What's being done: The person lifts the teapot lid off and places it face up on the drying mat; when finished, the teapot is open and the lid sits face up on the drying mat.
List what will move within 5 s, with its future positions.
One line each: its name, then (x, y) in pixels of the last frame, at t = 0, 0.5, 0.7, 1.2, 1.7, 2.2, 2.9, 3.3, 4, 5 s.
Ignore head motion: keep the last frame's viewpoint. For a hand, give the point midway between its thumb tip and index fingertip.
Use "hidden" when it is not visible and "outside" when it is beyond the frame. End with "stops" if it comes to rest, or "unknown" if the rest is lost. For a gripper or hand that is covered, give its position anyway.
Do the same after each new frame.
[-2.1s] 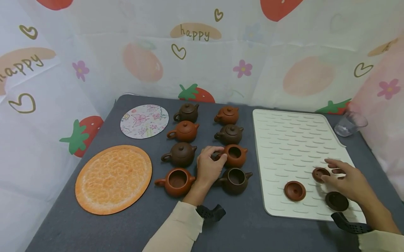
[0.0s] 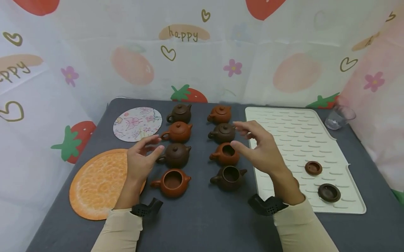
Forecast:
dark brown teapot lid: (176, 150) (176, 150) (176, 150) (176, 150) (174, 150) (174, 150) (175, 148) (177, 145) (179, 142) (204, 143)
left hand: (162, 141) (161, 146) (163, 148) (164, 150) stops
right hand: (229, 134) (197, 136) (188, 137) (174, 142) (173, 144) (172, 146) (178, 144) (180, 139) (180, 138) (201, 141)

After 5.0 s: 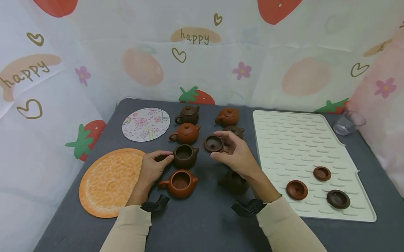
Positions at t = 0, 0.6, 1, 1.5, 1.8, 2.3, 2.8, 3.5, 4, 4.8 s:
dark brown teapot lid: (213, 144) (240, 148) (262, 151) (278, 153) (285, 155) (292, 158) (293, 162) stops
left hand: (174, 152) (173, 152) (173, 152) (173, 152) (173, 152) (173, 152) (173, 152) (173, 152) (173, 152) (187, 131)
right hand: (210, 143) (236, 148) (255, 150) (271, 151) (276, 152) (282, 155) (283, 159) (284, 160) (286, 155) (285, 131)

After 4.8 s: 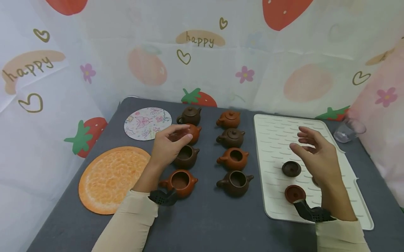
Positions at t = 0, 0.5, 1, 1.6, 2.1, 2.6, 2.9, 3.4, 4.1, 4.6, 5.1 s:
small dark brown teapot lid: (233, 133) (233, 133) (233, 133) (233, 133) (231, 133) (232, 132) (234, 130) (238, 129) (244, 124) (255, 125) (273, 133)
left hand: (189, 131) (211, 126) (217, 123) (219, 130) (220, 134) stops
right hand: (286, 135) (258, 120) (239, 124) (230, 129) (229, 131) (229, 131) (232, 129) (237, 125) (238, 122) (248, 125) (263, 132)

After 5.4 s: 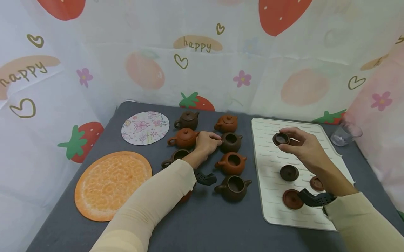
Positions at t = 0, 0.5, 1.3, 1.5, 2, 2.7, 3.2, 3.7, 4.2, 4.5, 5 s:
small dark brown teapot lid: (281, 139) (297, 143) (310, 156) (310, 159) (311, 163) stops
left hand: (218, 139) (219, 139) (218, 139) (218, 139) (218, 139) (218, 139) (218, 137) (214, 125) (196, 118) (184, 120) (174, 127)
right hand: (270, 138) (285, 142) (296, 154) (297, 156) (298, 160) (300, 160) (302, 156) (306, 146) (304, 136) (293, 132) (276, 126)

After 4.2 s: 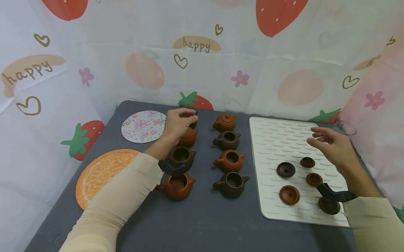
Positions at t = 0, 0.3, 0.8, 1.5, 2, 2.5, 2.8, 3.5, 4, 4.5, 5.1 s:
left hand: (195, 116) (183, 118) (174, 125) (173, 133) stops
right hand: (299, 134) (289, 129) (272, 123) (229, 114) (209, 118) (198, 122) (192, 124) (182, 129) (184, 128) (187, 129) (191, 123)

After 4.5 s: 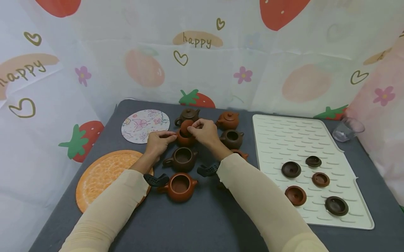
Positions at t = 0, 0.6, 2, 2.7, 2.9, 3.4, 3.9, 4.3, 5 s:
orange-red teapot lid: (187, 128) (191, 126) (236, 124) (266, 129) (271, 131) (282, 138) (286, 145) (287, 148) (287, 149)
right hand: (188, 128) (192, 122) (231, 125) (257, 129) (262, 130) (272, 136) (275, 143) (276, 146) (276, 146)

